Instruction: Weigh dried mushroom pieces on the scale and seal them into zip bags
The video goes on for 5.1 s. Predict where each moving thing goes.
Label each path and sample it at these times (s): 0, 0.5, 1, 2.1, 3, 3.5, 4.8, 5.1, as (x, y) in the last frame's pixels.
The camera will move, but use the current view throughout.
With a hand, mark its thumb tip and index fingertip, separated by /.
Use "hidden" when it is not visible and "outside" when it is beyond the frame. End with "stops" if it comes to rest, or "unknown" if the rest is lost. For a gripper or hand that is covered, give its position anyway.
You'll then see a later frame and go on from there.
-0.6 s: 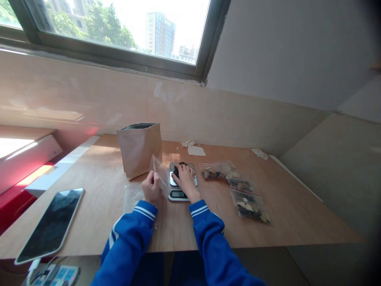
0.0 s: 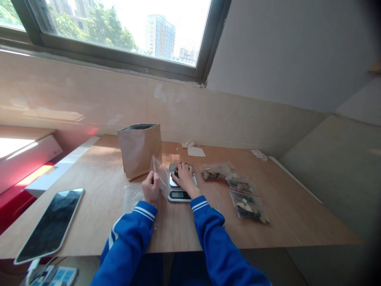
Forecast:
portion of dried mushroom pieces: (181, 170) (181, 168) (188, 169) (183, 167) (169, 161) (160, 172) stops
right hand: (172, 172)/(176, 170) (173, 166)/(175, 168) (168, 152)/(166, 162) (179, 168)/(181, 162) (169, 160)/(167, 163) (158, 163)/(156, 165) (164, 163)/(161, 167) (162, 182)/(165, 169)

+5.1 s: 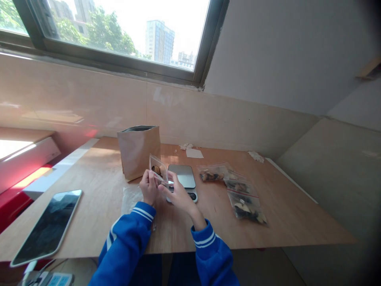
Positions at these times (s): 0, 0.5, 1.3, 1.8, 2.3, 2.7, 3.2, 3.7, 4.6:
clear zip bag with red seal: (160, 175) (176, 191) (177, 200) (178, 201) stops
portion of dried mushroom pieces: (157, 172) (177, 196) (177, 203) stops
left hand: (152, 171)/(155, 181) (161, 179)/(161, 177) (162, 186)/(161, 186) (163, 187)/(161, 188) (168, 189)/(166, 190) (166, 189)/(164, 189) (167, 189)/(166, 189) (169, 190)/(168, 189) (172, 192)/(171, 191)
right hand: (161, 183)/(164, 170) (193, 180)/(185, 182) (199, 191)/(195, 190) (200, 190)/(196, 192) (199, 191)/(195, 192) (198, 191)/(197, 192) (195, 192)/(192, 192) (194, 192)/(192, 191) (189, 193)/(187, 192)

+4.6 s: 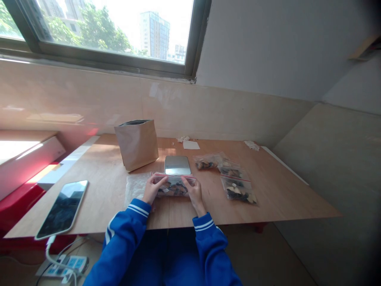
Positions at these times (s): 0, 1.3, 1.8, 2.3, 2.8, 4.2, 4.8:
clear zip bag with red seal: (174, 187) (172, 187) (172, 188) (170, 187) (170, 188) (212, 172) (209, 172)
portion of dried mushroom pieces: (174, 189) (172, 191) (172, 191) (169, 191) (169, 191) (212, 174) (207, 175)
left hand: (168, 178)/(167, 177) (169, 178)/(169, 178) (170, 179)/(170, 179) (170, 180)/(170, 180) (168, 179)/(169, 181) (148, 171)/(154, 173) (130, 131)/(131, 125)
right hand: (183, 178)/(182, 178) (177, 179)/(176, 180) (175, 178)/(175, 181) (172, 179)/(172, 181) (173, 178)/(172, 181) (220, 157)/(224, 158) (207, 171)/(211, 165)

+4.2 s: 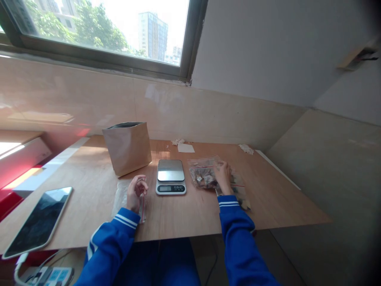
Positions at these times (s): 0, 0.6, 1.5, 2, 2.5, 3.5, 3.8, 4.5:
brown paper pouch with red label: (128, 149) (130, 148) (140, 169) (141, 171) (141, 168) (143, 159) stops
left hand: (139, 177)/(145, 178) (118, 135)/(120, 128) (135, 178)/(136, 174) (145, 190)/(146, 188) (139, 183)/(141, 178) (134, 164)/(132, 160) (135, 165)/(133, 161) (134, 167)/(133, 162)
right hand: (215, 162)/(219, 163) (202, 176)/(205, 169) (148, 186)/(143, 184) unknown

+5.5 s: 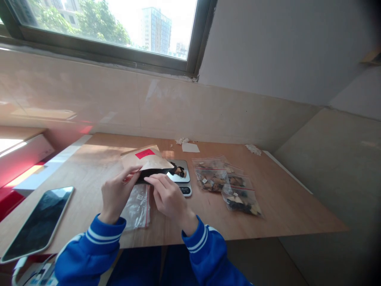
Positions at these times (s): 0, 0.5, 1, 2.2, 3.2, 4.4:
left hand: (138, 172)/(139, 167) (130, 191)/(131, 184) (133, 189)/(134, 182) (141, 179)/(142, 173) (133, 174)/(134, 171) (134, 175)/(134, 171)

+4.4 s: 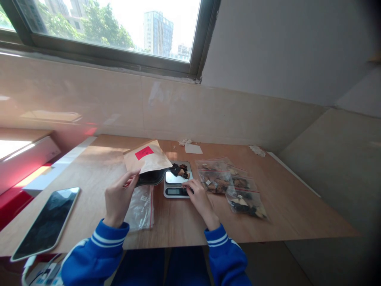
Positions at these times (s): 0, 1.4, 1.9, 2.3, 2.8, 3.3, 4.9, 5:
small handful of dried mushroom pieces: hidden hidden (155, 177) (179, 178) (181, 176) (176, 177) stops
left hand: (138, 176)/(139, 172) (142, 184)/(143, 179) (143, 179)/(143, 174) (140, 173)/(141, 170) (139, 175)/(140, 171) (137, 175)/(138, 172) (135, 188)/(135, 184) (134, 186)/(135, 182)

